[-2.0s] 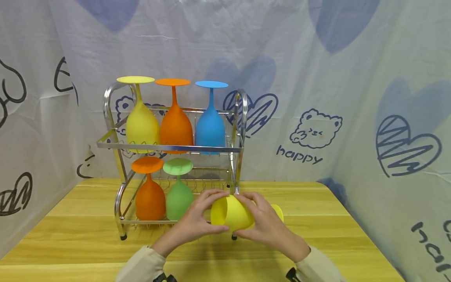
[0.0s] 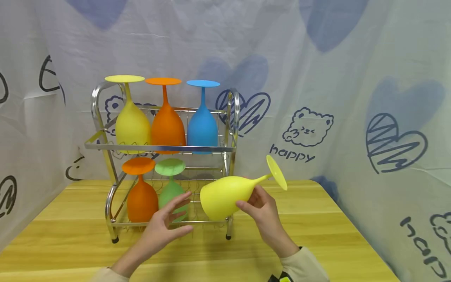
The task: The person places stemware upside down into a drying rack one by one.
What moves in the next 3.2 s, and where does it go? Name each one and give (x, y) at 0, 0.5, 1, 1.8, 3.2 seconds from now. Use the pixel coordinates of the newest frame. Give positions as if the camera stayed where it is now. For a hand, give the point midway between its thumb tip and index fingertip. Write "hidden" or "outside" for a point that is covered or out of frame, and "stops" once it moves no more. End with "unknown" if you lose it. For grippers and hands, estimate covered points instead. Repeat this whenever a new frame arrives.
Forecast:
yellow plastic goblet: (236, 192) (233, 189) (219, 188) (204, 194) hidden
left hand: (191, 203) (123, 199) (103, 193) (115, 195) unknown
right hand: (237, 188) (231, 186) (216, 184) (203, 188) unknown

